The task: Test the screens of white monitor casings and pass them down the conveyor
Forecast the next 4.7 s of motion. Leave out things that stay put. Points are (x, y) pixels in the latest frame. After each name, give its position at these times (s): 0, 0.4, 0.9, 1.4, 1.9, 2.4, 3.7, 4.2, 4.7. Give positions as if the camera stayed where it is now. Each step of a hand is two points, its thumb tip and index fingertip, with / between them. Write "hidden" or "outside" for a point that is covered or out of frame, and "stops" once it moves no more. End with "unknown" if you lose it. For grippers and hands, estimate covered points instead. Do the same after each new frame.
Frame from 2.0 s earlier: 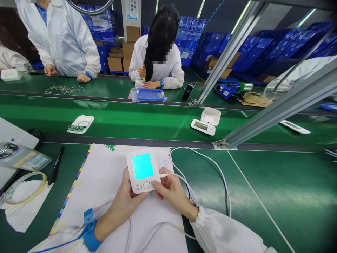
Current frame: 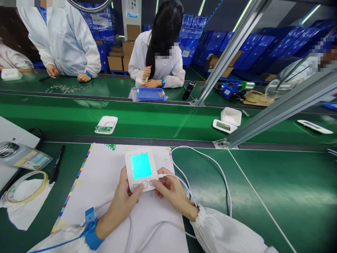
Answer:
white monitor casing with screen: (141, 169) (143, 169) (143, 168) (142, 168) (115, 138) (118, 114) stops
white monitor casing with screen: (106, 125) (106, 125) (106, 125) (106, 125) (106, 125) (136, 124) (137, 177) (136, 178) (138, 181)
white power cable: (185, 183) (185, 183) (185, 182) (184, 185) (182, 186) (180, 188) (178, 187) stops
left hand: (145, 180)/(136, 167) (140, 179)/(136, 166) (140, 179)/(136, 167) (138, 175)/(134, 164) (107, 140)/(105, 138) (142, 125)/(137, 120) (143, 181)/(147, 175) (142, 181)/(147, 173) (144, 183)/(149, 176)
right hand: (153, 179)/(155, 182) (154, 177)/(156, 183) (153, 178)/(156, 182) (159, 173)/(157, 188) (161, 172)/(159, 190) (158, 175)/(157, 192) (156, 177)/(159, 201) (156, 177)/(160, 202) (154, 180)/(156, 198)

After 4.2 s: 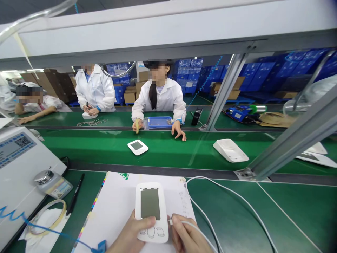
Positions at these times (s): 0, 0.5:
right hand: (171, 214)/(179, 251) (170, 217)/(174, 245)

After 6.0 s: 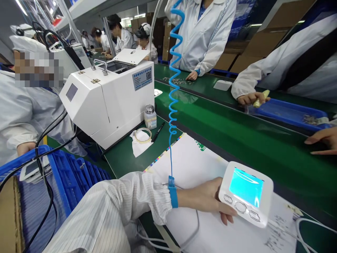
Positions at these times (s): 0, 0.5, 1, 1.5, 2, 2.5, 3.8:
white monitor casing with screen: (246, 193) (243, 188) (247, 175) (254, 185) (251, 186) (245, 184) (251, 185)
white power cable: (300, 235) (300, 235) (300, 235) outside outside outside outside
left hand: (248, 223)/(235, 197) (246, 216)/(237, 190) (254, 207)/(243, 184) (256, 207)/(245, 185) (258, 209)/(245, 184) (244, 196)/(236, 180) (247, 194)/(240, 185)

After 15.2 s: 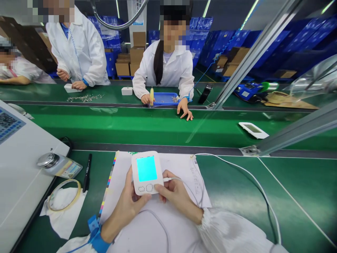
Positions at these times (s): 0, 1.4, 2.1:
left hand: (151, 191)/(136, 164) (143, 184)/(134, 165) (142, 183)/(135, 165)

